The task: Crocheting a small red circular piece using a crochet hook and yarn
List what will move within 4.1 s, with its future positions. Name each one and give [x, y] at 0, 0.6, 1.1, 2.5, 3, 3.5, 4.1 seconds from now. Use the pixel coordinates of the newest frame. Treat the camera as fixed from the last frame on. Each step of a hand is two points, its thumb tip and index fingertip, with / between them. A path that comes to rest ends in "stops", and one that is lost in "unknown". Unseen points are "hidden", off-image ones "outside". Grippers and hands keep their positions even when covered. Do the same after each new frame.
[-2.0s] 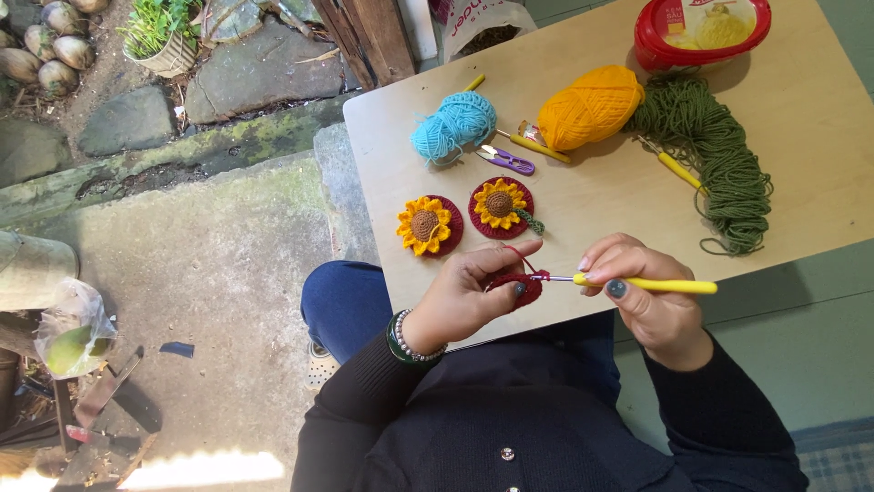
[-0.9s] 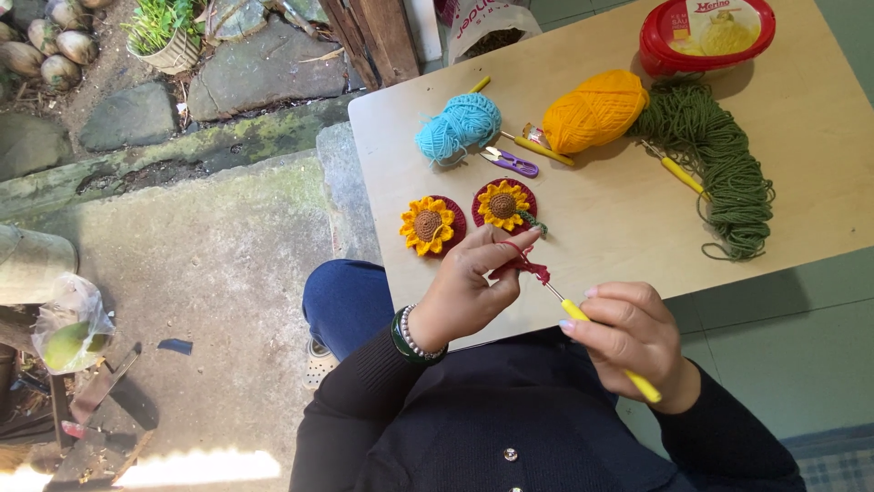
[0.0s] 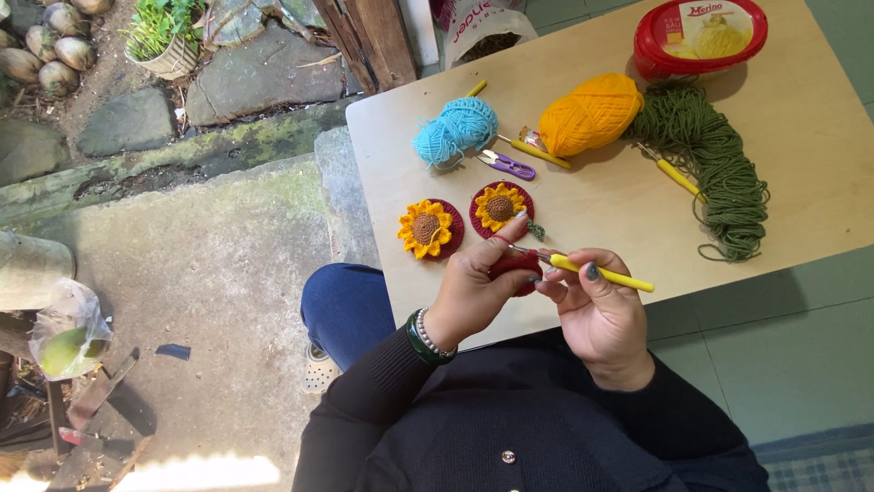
yellow-handled crochet hook: [584, 269] [577, 265] [572, 266] [559, 264] [598, 288] [619, 295] [569, 262]
red crocheted circle: [518, 271] [519, 268] [524, 281] [514, 260] [518, 287] [508, 294] [518, 265]
left hand: [541, 276]/[535, 224] [524, 263]/[519, 242] [525, 274]/[516, 219] [510, 253]/[489, 215] [532, 294]/[516, 225] [516, 296]/[522, 298] [529, 272]/[504, 204]
right hand: [588, 267]/[575, 257] [583, 260]/[571, 251] [576, 260]/[558, 253] [561, 263]/[551, 250] [581, 300]/[573, 291] [611, 308]/[587, 301] [579, 262]/[566, 251]

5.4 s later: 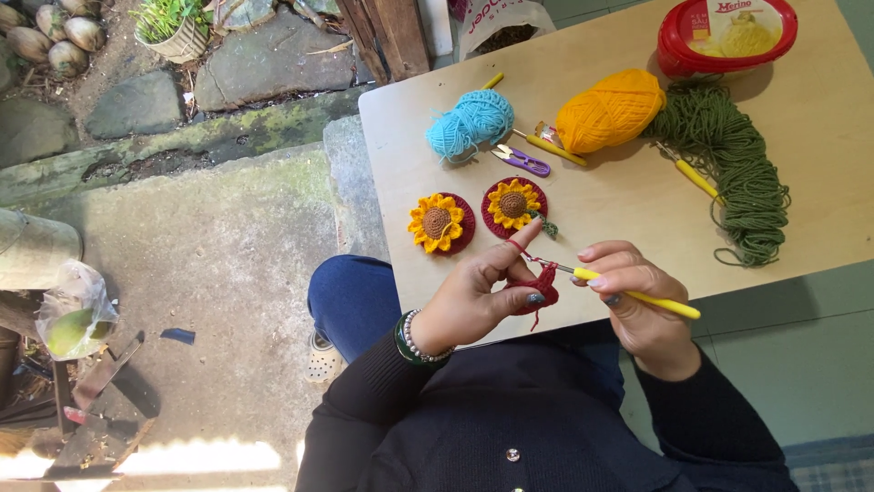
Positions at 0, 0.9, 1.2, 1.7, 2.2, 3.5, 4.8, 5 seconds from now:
yellow-handled crochet hook: [617, 287] [647, 300] [612, 275] [577, 269] [595, 277] [622, 295] [603, 275] [603, 268]
red crocheted circle: [537, 291] [517, 301] [523, 287] [525, 266] [531, 279] [531, 278] [542, 286] [525, 277]
left hand: [544, 299]/[543, 234] [520, 302]/[550, 267] [538, 292]/[551, 232] [542, 280]/[539, 210] [542, 277]/[531, 229] [539, 278]/[547, 226] [536, 279]/[552, 239] [537, 277]/[544, 230]
right hand: [603, 297]/[595, 289] [637, 311]/[619, 315] [614, 274]/[601, 271] [584, 268]/[573, 259] [593, 276]/[583, 266] [590, 291]/[583, 286] [605, 274]/[591, 265] [602, 265]/[591, 257]

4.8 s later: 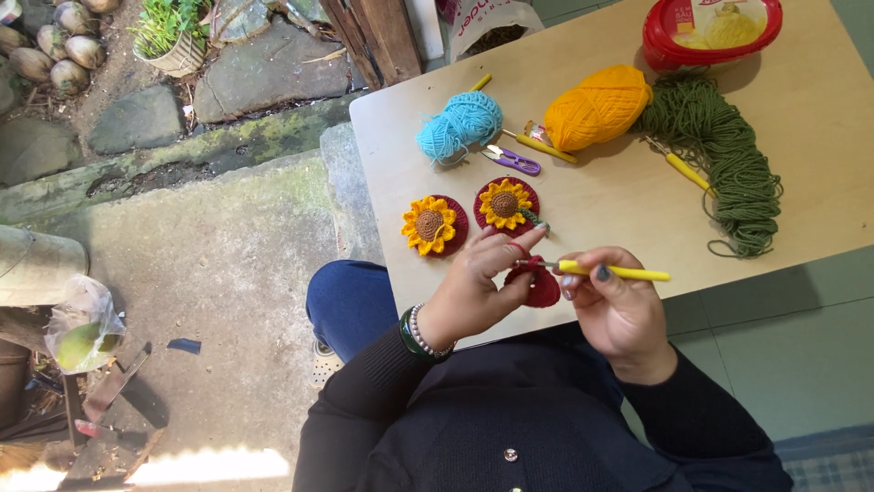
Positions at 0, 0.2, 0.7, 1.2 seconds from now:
yellow-handled crochet hook: [594, 271] [594, 264] [601, 265] [610, 280]
red crocheted circle: [534, 284] [517, 276] stops

